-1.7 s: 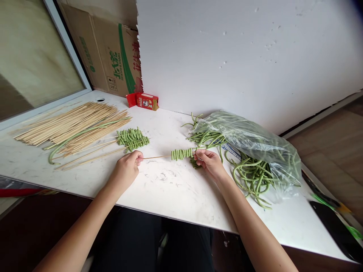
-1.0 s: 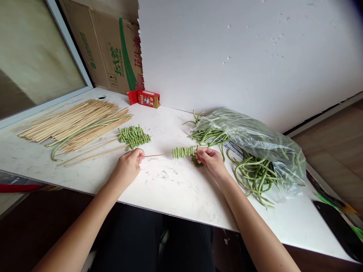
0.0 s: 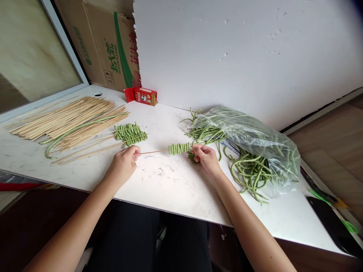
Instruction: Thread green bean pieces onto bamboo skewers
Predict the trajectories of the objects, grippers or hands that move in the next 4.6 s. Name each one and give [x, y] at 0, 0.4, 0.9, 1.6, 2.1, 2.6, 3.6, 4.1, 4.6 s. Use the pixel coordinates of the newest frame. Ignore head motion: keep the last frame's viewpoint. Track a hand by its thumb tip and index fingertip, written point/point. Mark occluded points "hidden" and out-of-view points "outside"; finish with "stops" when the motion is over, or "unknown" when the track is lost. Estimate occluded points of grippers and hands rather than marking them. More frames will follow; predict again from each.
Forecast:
short green bean piece: hidden hidden hidden hidden hidden hidden [193, 151] [199, 143] [198, 144]
left hand: [130, 159]/[139, 156] [130, 159]/[138, 156] [130, 160]/[139, 156] [133, 153]/[138, 153] stops
right hand: [193, 145]/[192, 150] [192, 145]/[192, 150] [191, 146]/[192, 152] [197, 146]/[196, 149] [195, 153]/[192, 150] [197, 151]/[191, 149] [193, 150]/[192, 151] [201, 143]/[199, 143] [200, 144]/[198, 145]

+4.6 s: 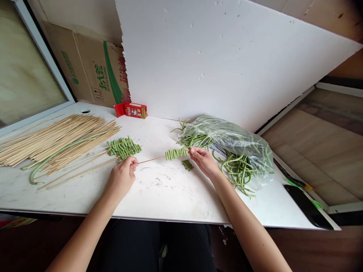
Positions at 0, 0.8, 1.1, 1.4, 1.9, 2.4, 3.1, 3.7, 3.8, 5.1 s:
right hand: [191, 151]/[190, 152] [193, 150]/[191, 152] [192, 150]/[191, 153] [192, 150]/[192, 154] [191, 151]/[191, 152] [191, 151]/[190, 153] [189, 153]/[189, 156] [187, 155]/[188, 156] stops

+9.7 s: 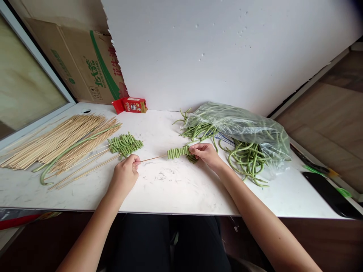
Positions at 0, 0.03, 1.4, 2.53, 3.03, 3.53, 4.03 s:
bamboo skewer loaded with bean pieces: [168, 155] [168, 155] [113, 149] [111, 147] stops
bare bamboo skewer: hidden hidden hidden hidden hidden [91, 120] [140, 157]
left hand: [133, 165]/[138, 164] [133, 165]/[138, 164] [82, 169]/[88, 169] unknown
right hand: [189, 149]/[190, 151] [189, 148]/[190, 151] [195, 139]/[194, 149] [194, 141]/[194, 148] [194, 142]/[193, 148] [195, 145]/[193, 147] [199, 148]/[190, 146]

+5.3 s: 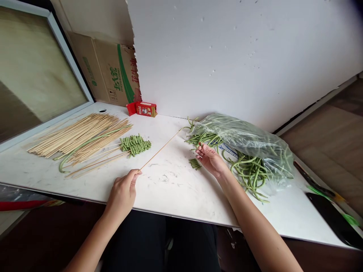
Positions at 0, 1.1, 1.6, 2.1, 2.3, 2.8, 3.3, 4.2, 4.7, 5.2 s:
bare bamboo skewer: [159, 151] [181, 138] [182, 140] [180, 144] [179, 145] stops
short green bean piece: [200, 145] [217, 138] [217, 140] [221, 148] [217, 149] [215, 151] [217, 150] [216, 151] stops
left hand: [136, 176]/[141, 175] [167, 142]/[156, 149] [165, 141]/[165, 147] [165, 143]/[164, 148] [165, 144]/[164, 149] [165, 145]/[163, 149] stops
right hand: [202, 146]/[200, 146] [218, 139]/[216, 140] [218, 141]/[217, 141] [224, 147]/[220, 148] [221, 148]/[214, 149] [220, 149]/[213, 149] [221, 149]/[216, 150] [219, 149]/[214, 150] [219, 149]/[213, 150] [216, 149]/[212, 151]

